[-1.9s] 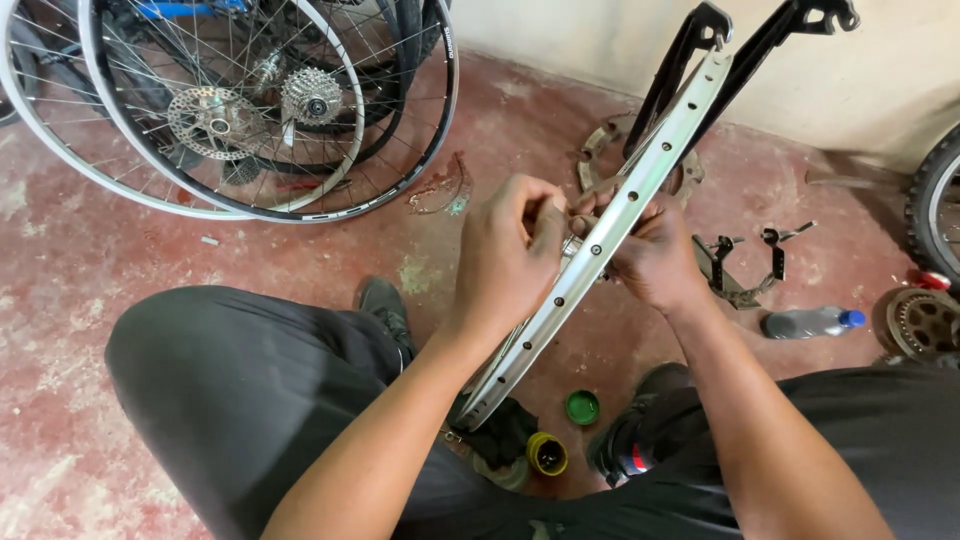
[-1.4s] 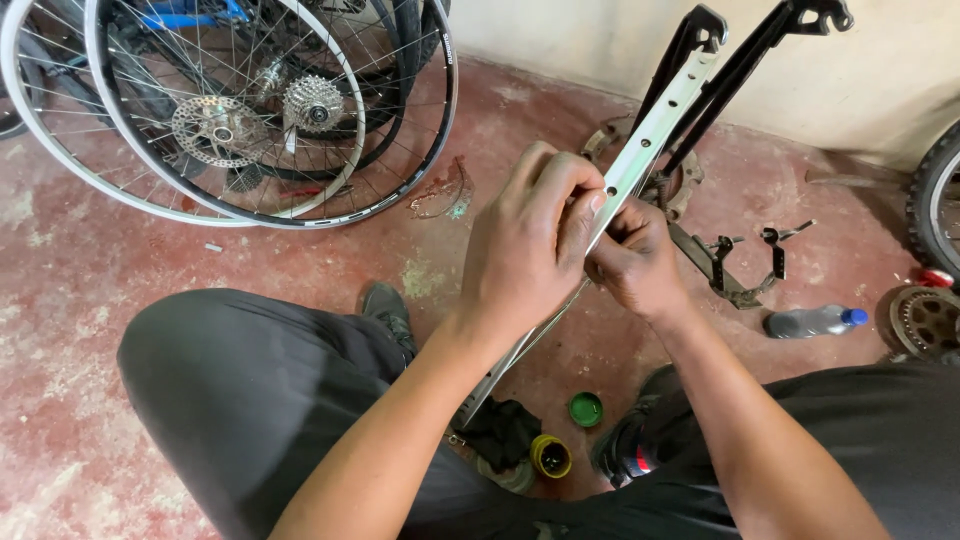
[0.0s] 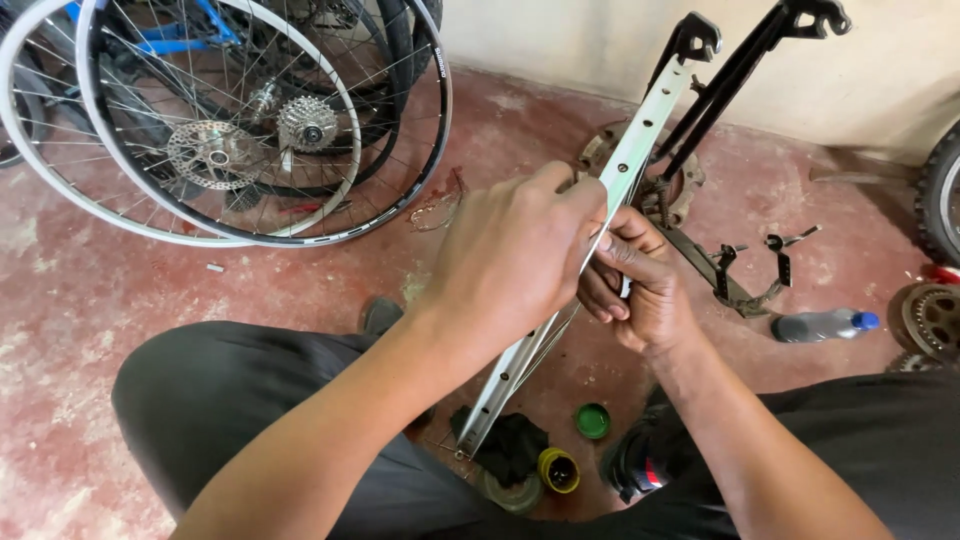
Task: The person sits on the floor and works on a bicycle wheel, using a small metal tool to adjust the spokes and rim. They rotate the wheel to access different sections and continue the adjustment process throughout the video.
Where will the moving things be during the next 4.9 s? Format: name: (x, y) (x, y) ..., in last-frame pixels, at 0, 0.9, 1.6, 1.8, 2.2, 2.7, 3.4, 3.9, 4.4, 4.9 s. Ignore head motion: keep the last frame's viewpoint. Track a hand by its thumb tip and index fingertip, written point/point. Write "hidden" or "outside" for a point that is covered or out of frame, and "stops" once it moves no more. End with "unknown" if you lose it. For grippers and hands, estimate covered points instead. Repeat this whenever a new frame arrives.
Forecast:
silver spoked bicycle wheel: (582, 262) (575, 262) (574, 261) (575, 262) (573, 262) (568, 264) (560, 267) (558, 268) (546, 265) (548, 276)
round metal spoke wrench: (624, 287) (622, 288) (622, 287) (621, 288) (621, 288) (618, 290) (613, 292) (611, 297) (600, 297) (623, 294)
left hand: (577, 221)/(577, 213) (566, 233)/(577, 227) (576, 220)/(568, 219) (572, 222)/(565, 227) (575, 217)/(564, 222) (562, 234)/(556, 233) (562, 232)/(551, 228) (550, 248)/(546, 242) (531, 270)/(527, 250) (540, 281)/(536, 255)
right hand: (603, 235)/(593, 229) (610, 229)/(594, 235) (609, 228)/(597, 244) (604, 231)/(597, 245) (605, 230)/(593, 243) (600, 235)/(585, 242) (595, 236)/(581, 242) (589, 246)/(574, 248) (568, 253)/(555, 256) (569, 252)/(554, 231)

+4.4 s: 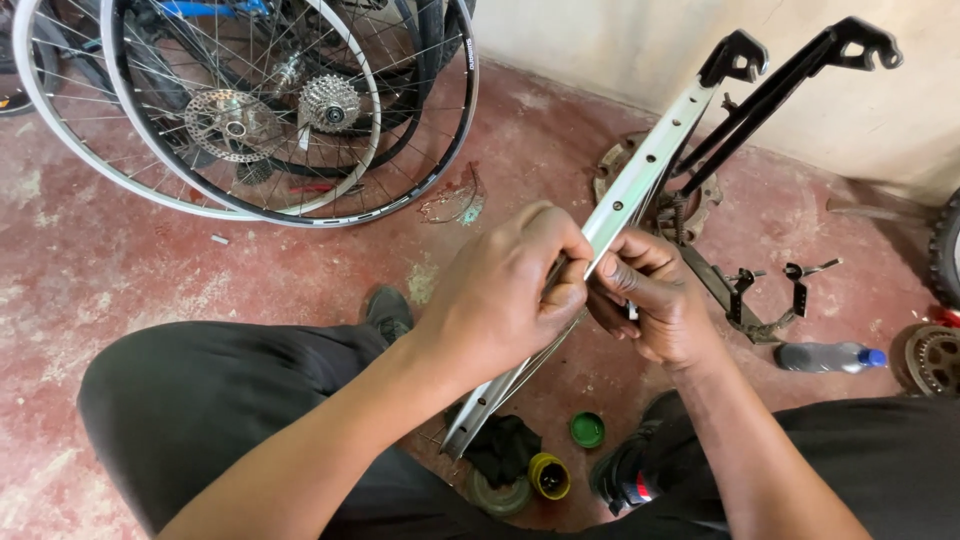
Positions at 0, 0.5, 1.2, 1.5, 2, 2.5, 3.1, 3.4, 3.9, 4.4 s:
silver spoked bicycle wheel: (581, 273) (579, 283) (590, 292) (593, 292) (592, 296) (589, 295) (601, 292) stops
round metal spoke wrench: (631, 310) (656, 309) (695, 306) (697, 308) hidden hidden hidden hidden hidden hidden
left hand: (566, 277)/(567, 257) (574, 289)/(576, 262) (613, 285)/(610, 267) (620, 273)/(613, 264) (610, 267)/(615, 266) (613, 296)/(612, 257) (644, 335)/(645, 317) (659, 352)/(661, 315) (662, 363)/(663, 320) (660, 360)/(658, 320)
right hand: (602, 262)/(588, 264) (599, 260)/(586, 238) (638, 286)/(637, 269) (634, 286)/(638, 268) (614, 279)/(622, 277) (611, 271)/(617, 268) (668, 314)/(668, 301) (674, 337)/(667, 323) (675, 332)/(668, 315) (672, 328)/(665, 314)

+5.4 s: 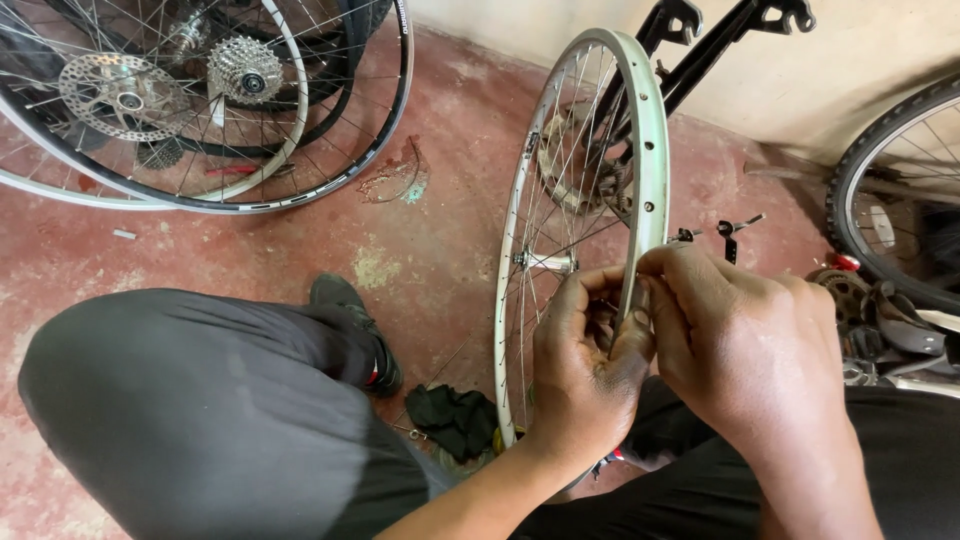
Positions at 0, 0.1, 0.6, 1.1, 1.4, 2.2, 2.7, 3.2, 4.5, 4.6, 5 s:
right hand: (668, 283)/(664, 281) (667, 279)/(661, 277) (668, 285)/(662, 277) (660, 272)/(661, 271) (663, 271)/(668, 271) (665, 291)/(664, 276) (658, 297)/(659, 279) (663, 293)/(666, 279) (660, 302)/(663, 290) (658, 298)/(662, 287) (655, 290)/(655, 282)

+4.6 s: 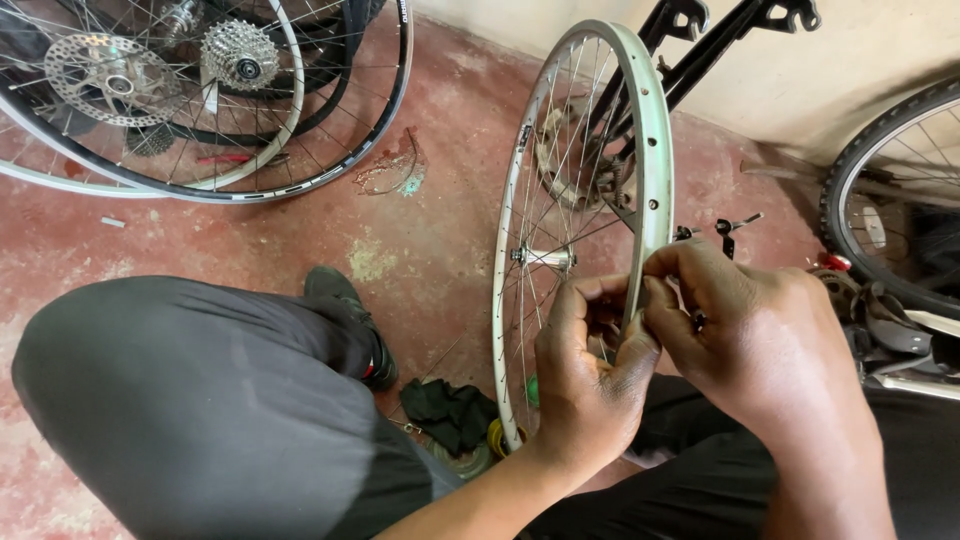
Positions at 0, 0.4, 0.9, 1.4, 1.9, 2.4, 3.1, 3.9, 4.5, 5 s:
silver spoked bicycle wheel: (579, 252) (578, 251) (577, 247) (577, 243) (573, 231) (589, 222) (597, 201) stops
round metal spoke wrench: (698, 320) (696, 321) (728, 301) hidden hidden hidden hidden hidden hidden hidden
left hand: (654, 329)/(637, 288) (654, 323)/(636, 287) (637, 312)/(621, 274) (621, 287)/(604, 225) (593, 191)/(585, 181) (589, 151)/(579, 146) (566, 139)/(555, 132) (567, 147)/(545, 133) stops
right hand: (666, 299)/(670, 287) (663, 290)/(664, 282) (700, 233)/(689, 236) (590, 275)/(575, 256) (569, 226)/(568, 251) (593, 180)/(582, 199) (582, 186)/(568, 205) (576, 199)/(564, 200) stops

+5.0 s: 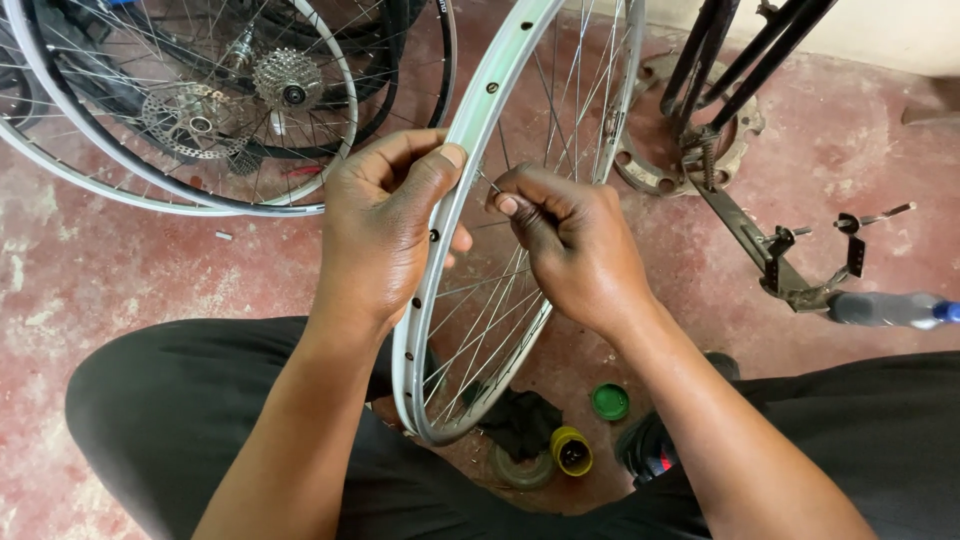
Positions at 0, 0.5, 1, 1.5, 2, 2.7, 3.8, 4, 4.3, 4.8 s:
silver spoked bicycle wheel: (522, 206) (524, 204) (535, 207) (539, 242) (542, 243) (534, 236) (552, 249) (549, 256) stops
left hand: (453, 158)/(460, 143) (458, 159)/(468, 143) (521, 189)/(534, 170) (522, 160)/(559, 205) (559, 193)/(568, 176) (524, 188)/(553, 168) (574, 195)/(611, 156) (570, 194)/(600, 170) (566, 190)/(610, 158) (574, 202)/(601, 153)
right hand: (509, 206)/(497, 213) (502, 206)/(491, 210) (545, 211)/(525, 210) (568, 227)/(564, 241) (552, 215)/(550, 253) (550, 224)/(540, 240) (558, 287)/(585, 253) (556, 285)/(581, 279) (548, 291)/(565, 253) (528, 280)/(582, 316)

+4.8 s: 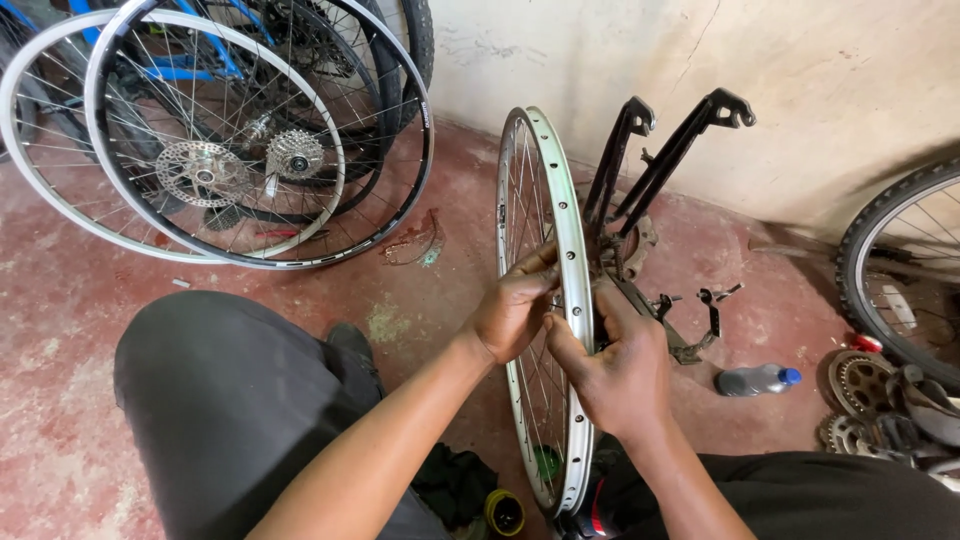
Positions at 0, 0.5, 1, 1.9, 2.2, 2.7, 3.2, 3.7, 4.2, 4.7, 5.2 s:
silver spoked bicycle wheel: (550, 307) (550, 307) (549, 311) (530, 313) (522, 319) (511, 309) (523, 306) (528, 304) (522, 302) (515, 303) (510, 303)
round metal spoke wrench: hidden hidden hidden (616, 291) (612, 288) (582, 274) (593, 282) (593, 283) (552, 281) (542, 281) (532, 285)
left hand: (566, 273)/(584, 243) (562, 271)/(582, 234) (562, 276)/(589, 273) (545, 273)/(527, 299) (542, 278)/(529, 306) (523, 245)/(537, 274) (531, 251)/(547, 274) (536, 251)/(550, 271) (527, 253)/(536, 275) (522, 254)/(531, 266) (520, 258)/(521, 247)
right hand: (549, 319)/(586, 347) (544, 320)/(572, 337) (552, 336)/(560, 319) (608, 294)/(613, 273) (601, 301)/(611, 267) (569, 298)/(583, 238) (572, 301)/(603, 254) (569, 303)/(601, 252) (538, 309)/(545, 256) (548, 275)/(523, 273) (537, 269)/(517, 256)

